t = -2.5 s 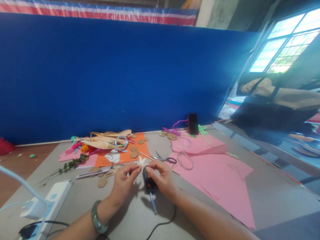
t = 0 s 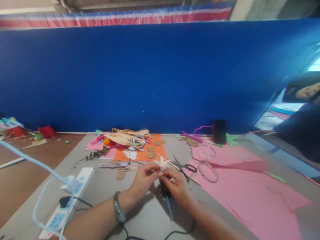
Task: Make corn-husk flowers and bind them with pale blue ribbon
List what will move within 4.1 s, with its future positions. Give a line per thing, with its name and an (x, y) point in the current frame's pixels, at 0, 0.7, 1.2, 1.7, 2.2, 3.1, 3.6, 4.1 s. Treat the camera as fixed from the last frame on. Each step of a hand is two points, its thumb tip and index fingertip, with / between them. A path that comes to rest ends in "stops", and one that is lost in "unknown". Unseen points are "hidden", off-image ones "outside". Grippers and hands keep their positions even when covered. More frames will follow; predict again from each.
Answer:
cream corn-husk flower: (162, 165) (162, 167) (161, 168) (160, 169) (159, 172) (156, 169) (156, 168) (153, 158)
left hand: (163, 172)/(162, 170) (162, 172)/(160, 174) (161, 173)/(159, 177) (162, 176)/(161, 174) (160, 176)/(160, 178) (161, 173)/(159, 175) (161, 174)/(160, 175) (157, 166)/(156, 167)
right hand: (160, 173)/(162, 181) (160, 175)/(164, 184) (160, 176)/(163, 185) (165, 175)/(165, 180) (165, 176)/(164, 181) (162, 174)/(164, 181) (162, 175)/(165, 183) (177, 159)/(177, 165)

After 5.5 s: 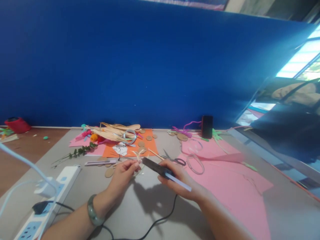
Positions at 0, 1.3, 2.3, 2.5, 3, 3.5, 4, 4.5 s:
black hot glue gun: (158, 169) (154, 166) (152, 166) (152, 166) stops
left hand: (138, 163)/(139, 164) (140, 164)/(140, 171) stops
right hand: (161, 176)/(160, 172) (158, 171)/(160, 176) (157, 170)/(161, 178) (157, 170)/(160, 177) (157, 171)/(162, 178) (158, 170)/(161, 177) stops

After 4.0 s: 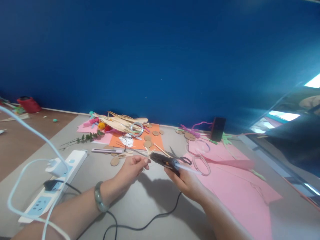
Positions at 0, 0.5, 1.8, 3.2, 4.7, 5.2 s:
cream corn-husk flower: (148, 154) (148, 154) (148, 155) (156, 163) (159, 170) (158, 170)
left hand: (149, 158)/(148, 166) (149, 158)/(148, 166) (149, 158)/(148, 167) (156, 171)/(153, 178) (157, 176)/(153, 186) (155, 175)/(151, 184)
right hand: (167, 166)/(169, 173) (168, 167)/(168, 172) (167, 167)/(170, 174) (161, 168)/(159, 170) (163, 177)/(164, 178) (161, 175)/(164, 177)

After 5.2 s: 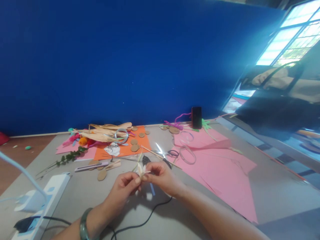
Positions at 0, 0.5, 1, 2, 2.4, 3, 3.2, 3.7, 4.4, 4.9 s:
cream corn-husk flower: (142, 173) (141, 171) (142, 172) (143, 174) (143, 175) (142, 173) (141, 172) (139, 169) (140, 169) (136, 182)
left hand: (140, 178)/(138, 188) (138, 175)/(138, 188) (140, 178)/(138, 189) (140, 179)/(140, 186) (140, 180)/(141, 185) (140, 179)/(141, 186) (142, 181)/(142, 187) (138, 177)/(137, 179) (134, 171)/(134, 164) (132, 170)/(131, 174)
right hand: (142, 178)/(147, 178) (141, 175)/(146, 177) (141, 178)/(146, 179) (141, 177)/(144, 182) (143, 176)/(144, 182) (142, 176)/(145, 181) (143, 177)/(145, 178) (139, 179)/(140, 176) (146, 173)/(145, 175) (142, 178)/(141, 182)

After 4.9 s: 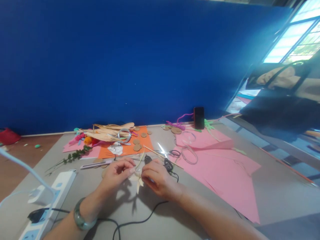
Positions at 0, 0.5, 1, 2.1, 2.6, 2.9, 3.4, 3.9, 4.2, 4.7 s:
cream corn-husk flower: (138, 180) (138, 178) (139, 167) (144, 159) (137, 158) (139, 146) (159, 140) (158, 148) (158, 145) (155, 150)
left hand: (134, 168)/(133, 172) (135, 169)/(132, 173) (135, 165)/(132, 168) (125, 163)/(126, 169) (133, 163)/(133, 166) (128, 165)/(128, 166) (125, 165)/(127, 169) (135, 163)/(137, 169) (142, 150)/(141, 146) (147, 155)/(150, 148)
right hand: (144, 176)/(143, 180) (146, 177)/(143, 180) (146, 168)/(145, 170) (151, 159)/(150, 161) (144, 152)/(144, 154) (144, 149)/(143, 150) (157, 143)/(159, 143) (153, 150)/(157, 148) (153, 151)/(155, 150) (155, 157)/(155, 155)

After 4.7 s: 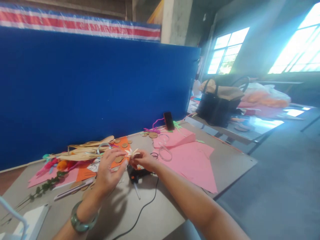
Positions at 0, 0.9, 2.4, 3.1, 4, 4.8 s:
cream corn-husk flower: (131, 155) (132, 158) (130, 156) (135, 161) stops
left hand: (125, 160)/(126, 154) (130, 162)/(128, 162) (129, 161)/(126, 160) (133, 166)/(132, 164) (130, 163)/(129, 163) (130, 165)/(130, 165)
right hand: (132, 161)/(133, 160) (129, 164)/(133, 166) (139, 155)/(134, 152) (134, 156)/(138, 159) (134, 157)/(137, 160) (135, 155)/(138, 157)

